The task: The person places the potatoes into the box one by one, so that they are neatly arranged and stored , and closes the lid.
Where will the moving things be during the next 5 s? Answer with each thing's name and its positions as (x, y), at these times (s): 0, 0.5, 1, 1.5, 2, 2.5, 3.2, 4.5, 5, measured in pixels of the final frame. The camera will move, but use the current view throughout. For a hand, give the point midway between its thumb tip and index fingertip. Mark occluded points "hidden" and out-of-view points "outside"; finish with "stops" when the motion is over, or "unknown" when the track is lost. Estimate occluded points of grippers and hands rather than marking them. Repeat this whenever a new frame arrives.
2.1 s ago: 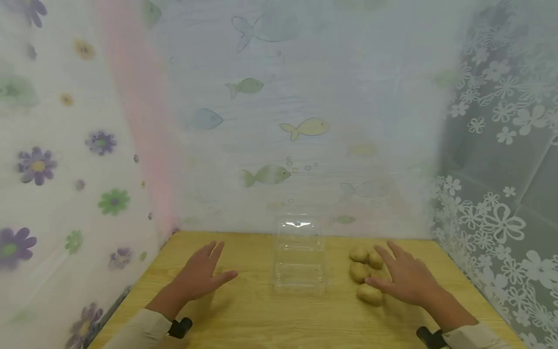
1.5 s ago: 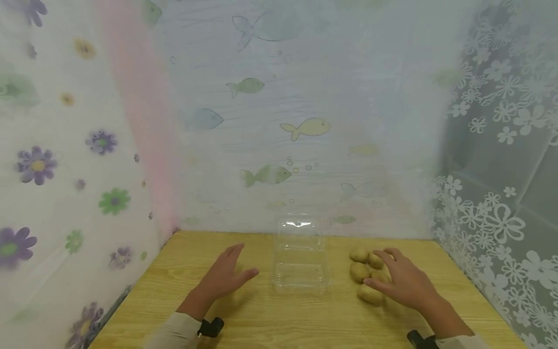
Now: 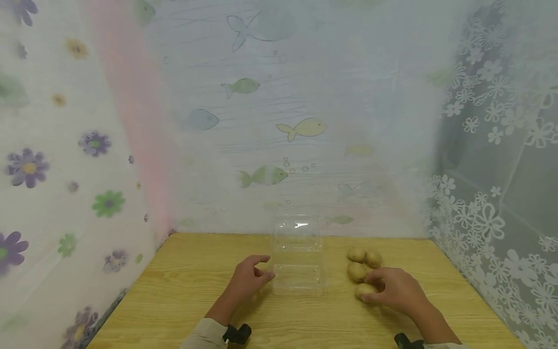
clear plastic clamshell box: (297, 263) (297, 264) (297, 266) (297, 269) (297, 272) (297, 276) stops
small yellow potato: (367, 293) (367, 293) (366, 294) (366, 294) (365, 293) (364, 286) (352, 274) (313, 267) (305, 273)
left hand: (270, 265) (271, 268) (270, 270) (270, 274) (269, 279) (269, 283) (270, 288) stops
right hand: (360, 291) (361, 292) (360, 293) (358, 292) (356, 292) (356, 285) (345, 271) (307, 266) (299, 272)

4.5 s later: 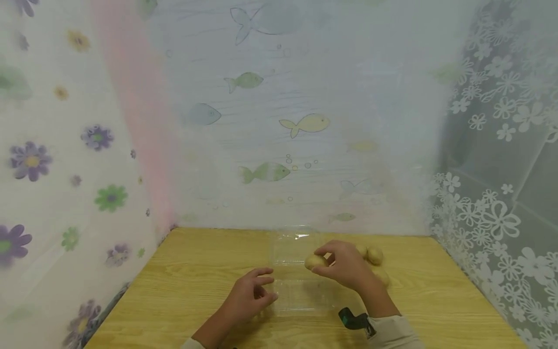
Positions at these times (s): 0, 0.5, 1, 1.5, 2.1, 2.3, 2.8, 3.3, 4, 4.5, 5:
small yellow potato: (316, 264) (308, 269) (300, 274) (294, 279) (291, 282) (291, 283) stops
right hand: (310, 263) (302, 269) (294, 274) (290, 278) (287, 282) (287, 283) (289, 284) (289, 282) (287, 283) (296, 280) (324, 267)

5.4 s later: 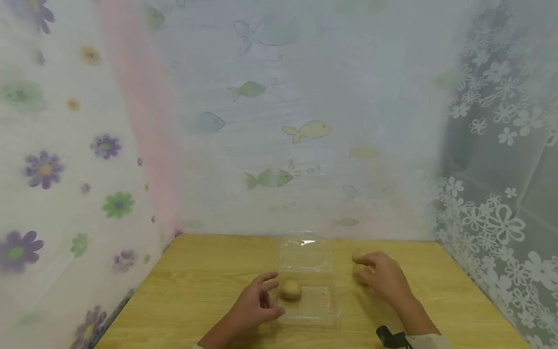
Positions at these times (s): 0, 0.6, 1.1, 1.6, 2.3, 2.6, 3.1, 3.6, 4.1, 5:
left hand: (279, 292) (279, 289) (283, 296) (283, 297) (283, 296) (283, 297) (283, 297) (278, 286) (276, 281) (287, 307)
right hand: (351, 265) (365, 265) (374, 273) (376, 274) (378, 278) (377, 280) (378, 282) (373, 277) (370, 275) (380, 277)

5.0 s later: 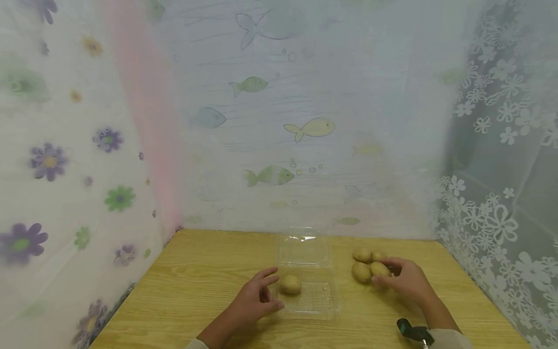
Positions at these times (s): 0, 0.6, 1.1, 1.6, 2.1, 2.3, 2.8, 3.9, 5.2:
small yellow potato: (380, 271) (374, 266) (366, 264) (352, 259) (339, 254) (339, 251) (333, 251) (314, 264) (310, 279)
right hand: (373, 269) (365, 261) (357, 261) (343, 256) (332, 253) (332, 250) (325, 251) (308, 265) (305, 278)

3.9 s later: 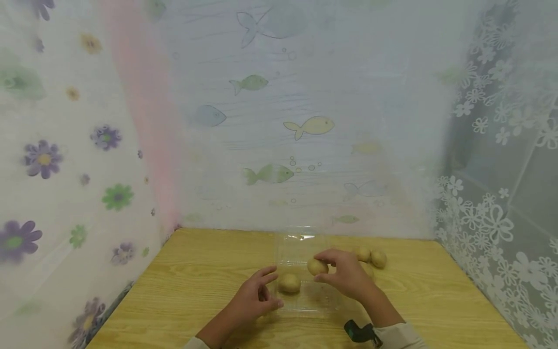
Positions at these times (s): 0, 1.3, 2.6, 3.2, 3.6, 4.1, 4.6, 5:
small yellow potato: (318, 268) (313, 283) (312, 285) (308, 282) (308, 282) (308, 284) stops
right hand: (312, 269) (308, 282) (307, 286) (304, 280) (303, 281) (304, 283) (304, 278) (315, 262)

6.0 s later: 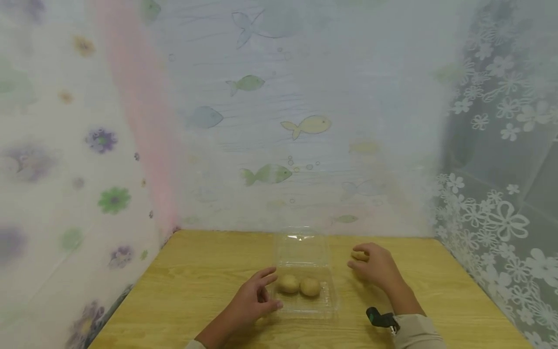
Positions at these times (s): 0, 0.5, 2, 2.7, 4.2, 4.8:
small yellow potato: (361, 270) (361, 270) (367, 275) (366, 269) (352, 255) (342, 256)
left hand: (278, 287) (277, 287) (283, 298) (284, 299) (280, 292) (280, 292)
right hand: (347, 255) (351, 258) (360, 271) (358, 267) (344, 254) (336, 255)

